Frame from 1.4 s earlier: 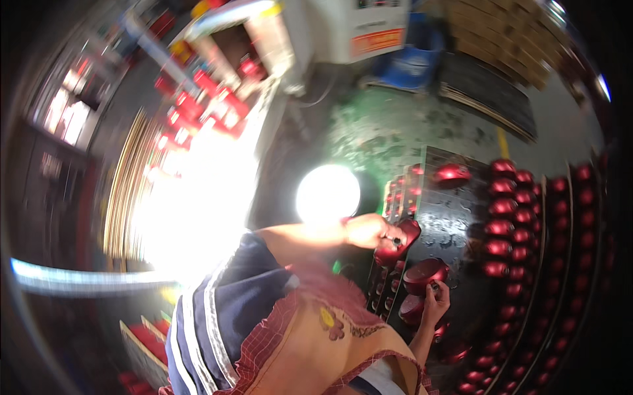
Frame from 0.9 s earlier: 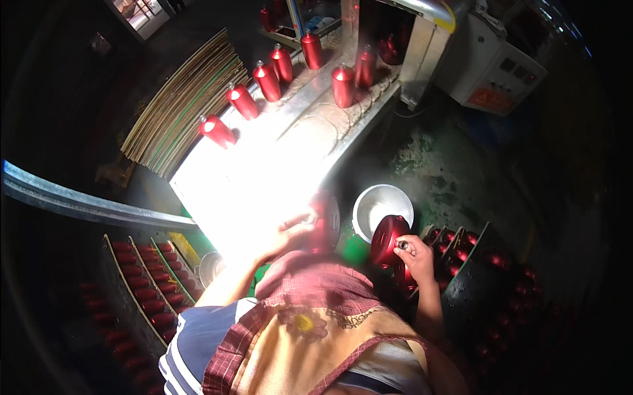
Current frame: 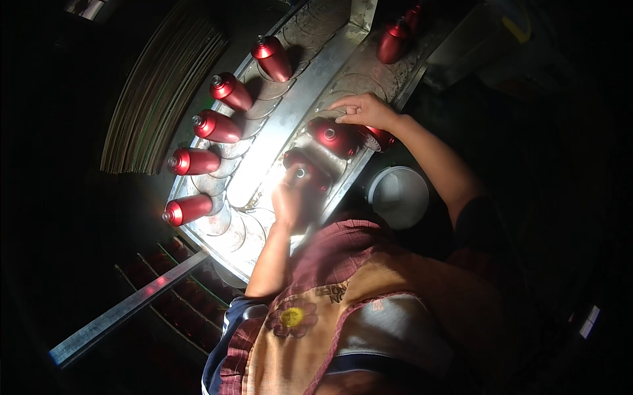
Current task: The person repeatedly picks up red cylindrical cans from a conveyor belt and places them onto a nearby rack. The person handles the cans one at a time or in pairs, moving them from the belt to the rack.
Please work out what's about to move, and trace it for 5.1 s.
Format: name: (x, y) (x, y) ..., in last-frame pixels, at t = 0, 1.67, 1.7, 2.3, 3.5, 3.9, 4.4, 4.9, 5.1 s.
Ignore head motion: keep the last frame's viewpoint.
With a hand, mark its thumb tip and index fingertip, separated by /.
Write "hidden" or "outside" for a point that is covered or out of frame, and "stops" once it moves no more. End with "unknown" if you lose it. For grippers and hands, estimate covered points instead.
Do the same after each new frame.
red round cans: (307, 173) (493, 70) (493, 70) hidden hidden hidden hidden hidden hidden
pair of red round cans: (344, 136) (521, 60) (521, 60) hidden hidden hidden hidden hidden hidden
pair of red round cans: hidden hidden hidden (492, 329) (502, 320) (465, 262) (181, 266) (227, 115) (232, 128)
pair of red round cans: hidden hidden hidden (432, 376) (459, 349) (493, 264) (483, 42) (256, 57) (253, 76)
left hand: (310, 178)/(304, 170) (478, 173)/(480, 173) (483, 195)/(484, 195) (481, 341)/(483, 342) (497, 330)/(502, 329) (458, 312)/(465, 301) (167, 271)/(142, 256) (228, 103)/(224, 97) (234, 116)/(230, 109)
right hand: (339, 125)/(329, 111) (471, 322)/(478, 327) (463, 333)/(468, 340) (440, 374)/(443, 377) (455, 353)/(460, 350) (498, 289)/(502, 282) (487, 32)/(468, 7) (253, 60)/(244, 62) (253, 80)/(244, 82)

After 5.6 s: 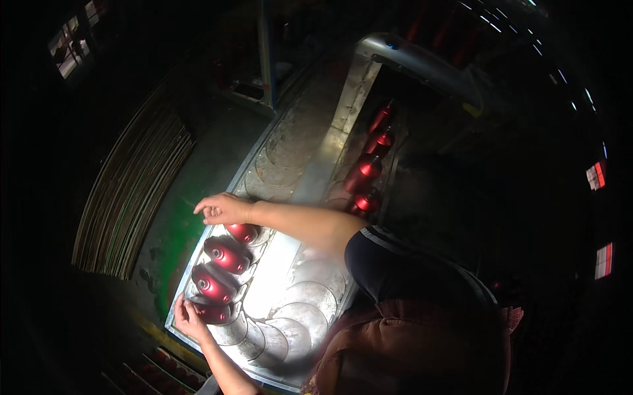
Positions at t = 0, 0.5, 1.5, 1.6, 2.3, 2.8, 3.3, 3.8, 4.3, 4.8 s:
red round can: hidden hidden (517, 337) (517, 337) (510, 336) (479, 338) (437, 308) (426, 333) outside (268, 366)
red round can: hidden hidden (505, 362) (505, 362) (487, 373) (492, 350) (473, 316) (460, 309) (347, 382) (282, 330)
left hand: (184, 300)/(182, 293) (344, 276)/(351, 274) (492, 336)/(495, 333) (502, 335)/(508, 332) (495, 339)/(506, 338) (474, 331)/(469, 315) (422, 300)/(436, 299) (405, 324)/(424, 318) outside/(248, 389) (278, 373)/(277, 365)
right hand: (207, 221)/(199, 212) (421, 277)/(420, 264) (488, 373)/(494, 371) (492, 365)/(499, 365) (480, 376)/(487, 378) (491, 356)/(489, 345) (471, 316)/(467, 305) (464, 307)/(451, 302) (355, 372)/(351, 358) (280, 339)/(267, 337)

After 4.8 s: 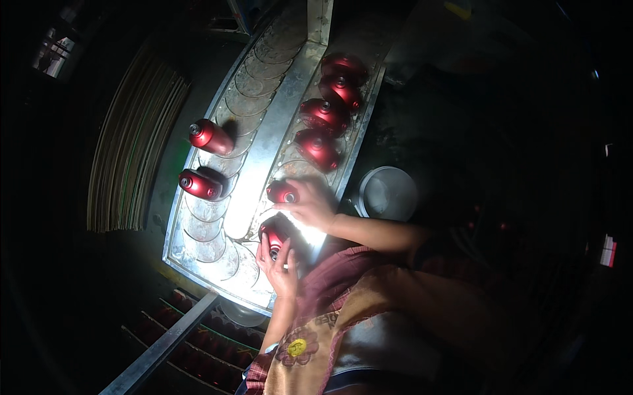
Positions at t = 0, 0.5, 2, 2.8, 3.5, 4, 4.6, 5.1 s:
red round can: (276, 238) (288, 165) hidden hidden hidden hidden hidden hidden
red round can: (289, 192) (305, 131) hidden hidden hidden hidden hidden hidden
red round can: hidden hidden (558, 239) (491, 186) (448, 161) (282, 179) (272, 135) (302, 125)
red round can: hidden hidden (546, 276) (527, 219) (512, 164) (380, 21) (353, 22) (363, 3)
left hand: (290, 254)/(288, 242) (293, 184)/(288, 171) (545, 246)/(553, 248) (485, 165)/(486, 168) (429, 149)/(446, 149) (271, 111)/(261, 100) (271, 98)/(261, 84) (301, 115)/(295, 91)
right hand: (291, 212)/(276, 207) (304, 154)/(292, 144) (534, 277)/(545, 278) (523, 227)/(516, 209) (510, 168)/(495, 150) (375, 47)/(375, 26) (368, 43)/(358, 26) (376, 31)/(369, 14)

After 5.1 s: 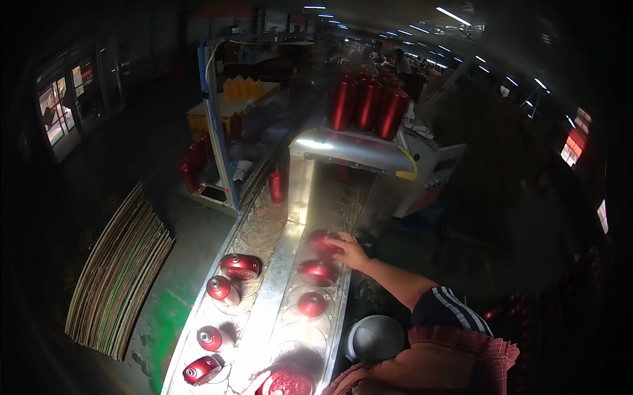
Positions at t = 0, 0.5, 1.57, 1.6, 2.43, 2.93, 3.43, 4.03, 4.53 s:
red round can: (287, 383) (303, 347) hidden hidden hidden hidden hidden hidden hidden
red round can: (324, 244) (333, 231) hidden hidden hidden hidden hidden hidden hidden
red round can: (506, 331) (506, 331) (506, 331) (506, 331) (460, 327) (418, 342) (399, 379) (205, 338) (210, 354)
red round can: (535, 318) (535, 318) (535, 318) (535, 318) (500, 337) (462, 343) (441, 331) (313, 283) (325, 262)
left hand: (283, 368)/(275, 350) (310, 359)/(313, 339) (479, 315)/(485, 307) (486, 316)/(494, 306) (450, 319)/(448, 315) (404, 338)/(423, 337) (365, 377)/(385, 358) (211, 335)/(191, 322) (272, 352)/(259, 333)
right hand: (337, 258)/(329, 241) (425, 299)/(425, 285) (515, 318)/(523, 313) (517, 311)/(525, 307) (500, 343)/(496, 336) (463, 345)/(454, 338) (456, 324)/(451, 313) (317, 292)/(305, 276) (313, 308)/(298, 288)

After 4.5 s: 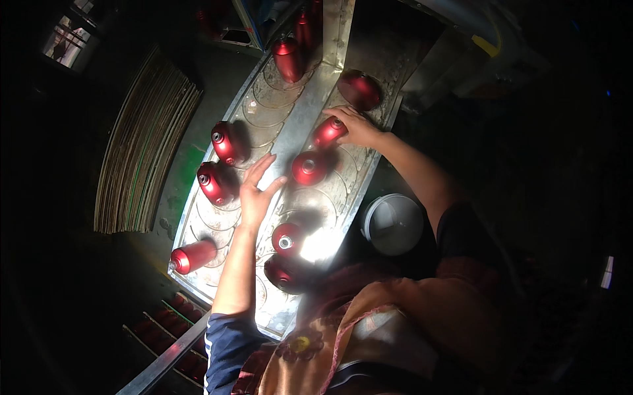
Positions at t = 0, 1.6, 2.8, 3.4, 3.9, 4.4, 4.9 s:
red round can: (552, 244) (552, 244) (554, 211) (494, 196) (432, 169) (424, 164) (526, 212)
red round can: hidden hidden (539, 253) (510, 222) (479, 183) (482, 190) (520, 263)
left hand: (284, 184)/(273, 159) (489, 204)/(488, 203) (535, 214)/(543, 214) (482, 179)/(483, 186) (419, 165)/(436, 169) (415, 159)/(429, 166) (518, 215)/(527, 207)
right hand: (339, 141)/(326, 114) (501, 284)/(503, 282) (537, 247)/(544, 246) (519, 231)/(516, 219) (477, 182)/(471, 171) (497, 193)/(490, 180) (514, 262)/(525, 258)

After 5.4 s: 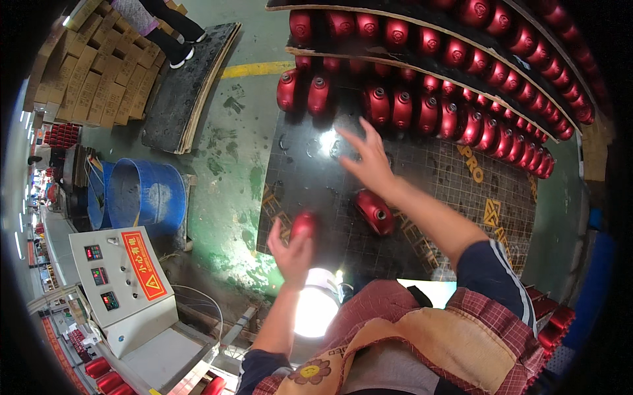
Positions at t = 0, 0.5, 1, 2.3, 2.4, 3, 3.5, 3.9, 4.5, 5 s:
red round can: (288, 90) (291, 83) (233, 199) (300, 350) (305, 344) (365, 246) (381, 254) stops
red round can: (318, 96) (322, 87) (326, 111) (341, 339) (379, 318) (444, 226) (457, 236) stops
red round can: (377, 105) (377, 105) (377, 105) (377, 105) (377, 105) (377, 105) (377, 105) (373, 107) (316, 312) (320, 347)
red round can: (402, 109) (402, 109) (402, 109) (402, 109) (402, 109) (402, 109) (402, 109) (418, 110) (409, 238) (325, 323)
left hand: (309, 239)/(305, 228) (304, 98)/(303, 78) (220, 215)/(201, 193) (292, 354)/(299, 338) (292, 347)/(294, 331) (372, 251)/(364, 240) (405, 130)/(406, 114) (390, 117)/(389, 98) (309, 342)/(286, 318) (323, 365)/(315, 350)
right hand: (342, 160)/(339, 133) (312, 107)/(310, 90) (338, 116)/(332, 86) (344, 330)/(329, 323) (391, 313)/(380, 297) (438, 244)/(438, 233) (418, 142)/(419, 116) (408, 123)/(408, 101) (436, 221)/(410, 192) (334, 309)/(314, 325)

